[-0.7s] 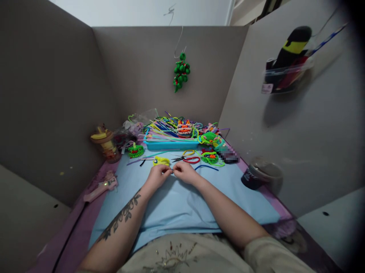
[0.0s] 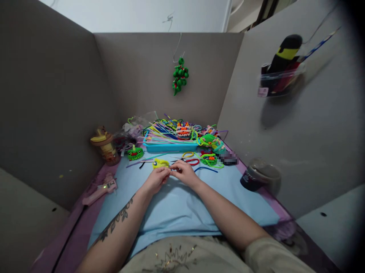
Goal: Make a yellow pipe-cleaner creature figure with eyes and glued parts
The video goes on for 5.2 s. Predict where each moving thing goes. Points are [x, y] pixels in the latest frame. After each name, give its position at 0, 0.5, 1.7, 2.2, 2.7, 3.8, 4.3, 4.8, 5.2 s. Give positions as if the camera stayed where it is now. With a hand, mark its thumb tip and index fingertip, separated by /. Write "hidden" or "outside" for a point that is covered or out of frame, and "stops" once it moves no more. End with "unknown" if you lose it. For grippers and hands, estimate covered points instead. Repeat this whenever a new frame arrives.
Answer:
small blue and white eye piece: [171, 169] [171, 171] [171, 167] [171, 168] [165, 166] stops
left hand: [172, 170]/[169, 175] [173, 171]/[171, 176] [171, 169]/[170, 171] [171, 170]/[169, 174] [152, 161]/[151, 155] [160, 165]/[155, 158] [153, 164]/[148, 155] [152, 169]/[150, 156] [152, 171]/[152, 157]
right hand: [170, 172]/[169, 170] [171, 172]/[170, 171] [172, 166]/[175, 170] [172, 168]/[174, 170] [167, 166]/[169, 167] [165, 165]/[165, 164] [171, 164]/[167, 161] [168, 170]/[158, 166] [168, 171]/[158, 167]

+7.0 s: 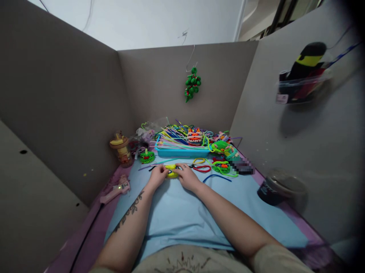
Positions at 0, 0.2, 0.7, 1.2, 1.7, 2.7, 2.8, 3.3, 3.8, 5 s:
left hand: [167, 171]/[166, 173] [167, 171]/[166, 173] [165, 171]/[166, 172] [165, 172]/[166, 173] [168, 170]/[171, 167] [171, 175]/[174, 169] [172, 175]/[174, 169] [174, 174]/[175, 168] [173, 173]/[170, 159] [168, 170]/[169, 160]
right hand: [181, 175]/[171, 170] [180, 175]/[171, 170] [179, 176]/[170, 170] [178, 176]/[170, 171] [183, 173]/[175, 169] [178, 174]/[176, 173] [177, 174]/[176, 173] [177, 174]/[177, 172] [196, 157]/[195, 158] [175, 141]/[173, 142]

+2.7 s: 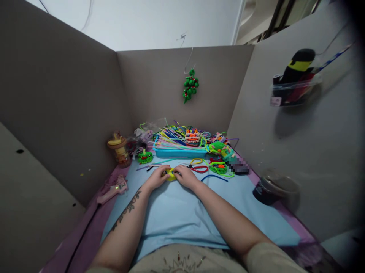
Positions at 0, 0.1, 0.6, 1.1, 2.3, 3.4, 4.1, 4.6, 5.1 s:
left hand: [169, 176]/[172, 170] [169, 176]/[172, 169] [171, 175]/[173, 168] [171, 173]/[168, 160] [166, 170]/[166, 160] [161, 164]/[165, 162] [174, 173]/[178, 169] [177, 177]/[179, 173] [169, 170]/[172, 166]
right hand: [176, 175]/[174, 174] [175, 175]/[174, 174] [175, 174]/[175, 172] [194, 158]/[193, 159] [174, 142]/[171, 143] [163, 134]/[163, 136] [164, 147]/[166, 146] [167, 143]/[167, 143] [155, 135]/[154, 137]

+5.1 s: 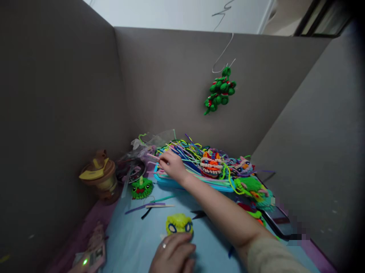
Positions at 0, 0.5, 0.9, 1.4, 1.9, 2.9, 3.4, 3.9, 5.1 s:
pink pipe cleaner: [174, 166] [148, 232] [135, 231] outside outside outside outside outside outside
left hand: [186, 253]/[190, 243] [164, 239]/[167, 231] [172, 244]/[173, 231] [190, 258]/[190, 233] [197, 260]/[192, 258] [209, 269]/[199, 260] [210, 269]/[204, 257] [203, 261]/[197, 261] [207, 269]/[200, 265]
right hand: [160, 161]/[158, 163] [180, 261]/[169, 254] [204, 245]/[198, 237] [204, 242]/[196, 238] [201, 252]/[194, 246] [201, 253]/[202, 250] [206, 262]/[207, 255] [205, 263]/[197, 257] [205, 254]/[198, 255]

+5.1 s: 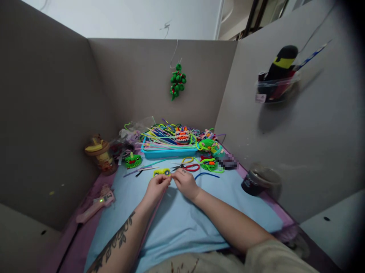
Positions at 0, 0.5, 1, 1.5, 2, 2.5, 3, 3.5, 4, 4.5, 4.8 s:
pink pipe cleaner: [154, 215] [153, 220] [170, 179] [170, 176] [155, 214] [155, 215] [153, 214] [152, 215] [151, 217] [148, 219] [171, 183]

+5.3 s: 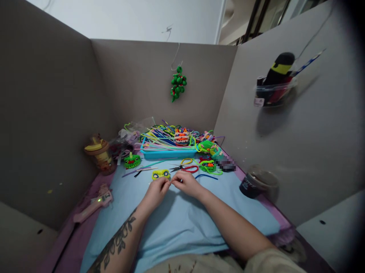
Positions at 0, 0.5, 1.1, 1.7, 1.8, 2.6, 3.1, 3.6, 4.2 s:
pink pipe cleaner: [171, 181] [170, 183] [168, 182] [149, 216] [148, 216] [168, 181] [169, 185] [152, 214] [152, 215]
left hand: [171, 183]/[171, 188] [169, 183]/[171, 188] [168, 182]/[169, 180] [170, 182]/[167, 180] [170, 182]/[167, 180] [169, 182]/[168, 183] [167, 185]/[170, 186] [172, 181]/[170, 183] [172, 181]/[172, 182]

